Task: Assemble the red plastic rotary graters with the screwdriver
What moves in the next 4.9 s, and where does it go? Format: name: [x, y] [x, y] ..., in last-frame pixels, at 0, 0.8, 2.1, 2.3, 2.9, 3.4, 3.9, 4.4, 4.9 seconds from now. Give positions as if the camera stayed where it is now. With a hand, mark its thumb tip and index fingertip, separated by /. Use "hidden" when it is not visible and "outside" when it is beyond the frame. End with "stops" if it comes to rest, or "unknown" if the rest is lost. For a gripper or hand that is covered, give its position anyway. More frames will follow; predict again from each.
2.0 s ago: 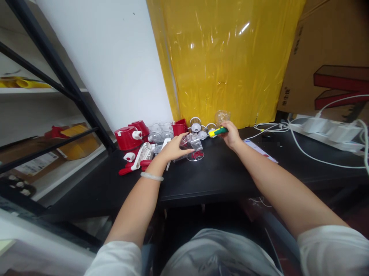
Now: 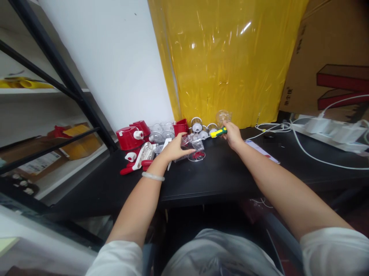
left hand: [195, 151]/[188, 134] [195, 150]/[186, 140] [194, 146]/[188, 144] [191, 141]/[184, 147] [188, 137]/[184, 147] [193, 138]/[189, 144] stops

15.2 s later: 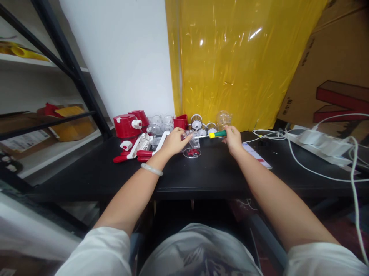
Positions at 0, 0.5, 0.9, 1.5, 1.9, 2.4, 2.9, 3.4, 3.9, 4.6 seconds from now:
left hand: [191, 136]/[186, 140] [192, 136]/[186, 140] [191, 136]/[186, 140] [191, 136]/[186, 141] [191, 136]/[186, 140] [191, 136]/[186, 140] [191, 135]/[186, 140] [191, 135]/[186, 141] [195, 145]/[187, 140] [196, 145]/[187, 140]

